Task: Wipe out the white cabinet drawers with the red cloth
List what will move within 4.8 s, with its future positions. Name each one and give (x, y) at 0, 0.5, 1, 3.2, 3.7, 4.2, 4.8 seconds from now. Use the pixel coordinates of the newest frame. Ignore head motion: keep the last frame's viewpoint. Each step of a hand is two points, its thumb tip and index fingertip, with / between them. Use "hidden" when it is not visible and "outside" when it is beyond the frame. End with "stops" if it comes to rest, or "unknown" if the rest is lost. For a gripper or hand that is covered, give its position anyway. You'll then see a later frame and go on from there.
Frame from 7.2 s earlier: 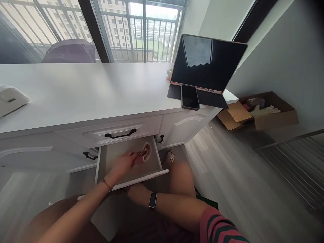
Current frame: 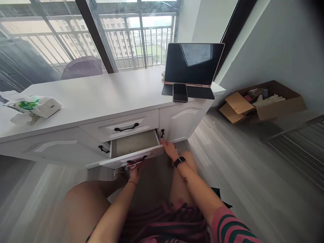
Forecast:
red patterned cloth: hidden (116, 167) (142, 158) hidden (121, 179) (130, 210) (123, 230)

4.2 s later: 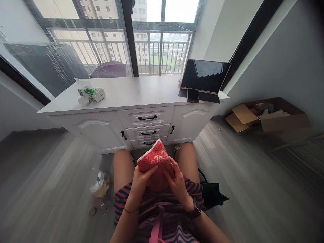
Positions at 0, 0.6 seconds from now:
red patterned cloth: (156, 162) (152, 171)
left hand: (157, 167)/(154, 161) (149, 163)/(147, 157)
right hand: (165, 171)/(168, 157) (155, 179)/(156, 165)

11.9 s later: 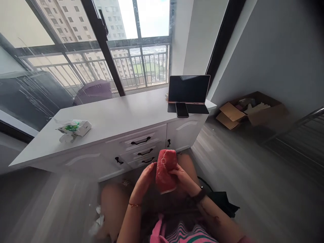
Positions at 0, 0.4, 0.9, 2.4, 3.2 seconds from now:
red patterned cloth: (166, 171) (159, 187) (156, 209) (145, 205) (146, 209)
white drawer with black handle: (144, 153) (144, 153) (144, 153) (145, 156) (148, 166)
right hand: (169, 173)/(167, 164) (165, 181)/(163, 178) (161, 199)/(159, 196) (154, 170)/(152, 165) (160, 190)/(154, 183)

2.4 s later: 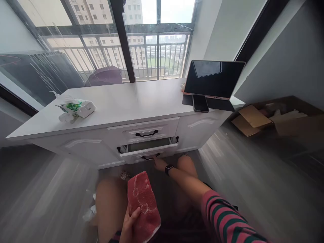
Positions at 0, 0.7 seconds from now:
white drawer with black handle: (149, 150) (151, 162)
right hand: (157, 166)/(155, 161) (161, 190)/(155, 181)

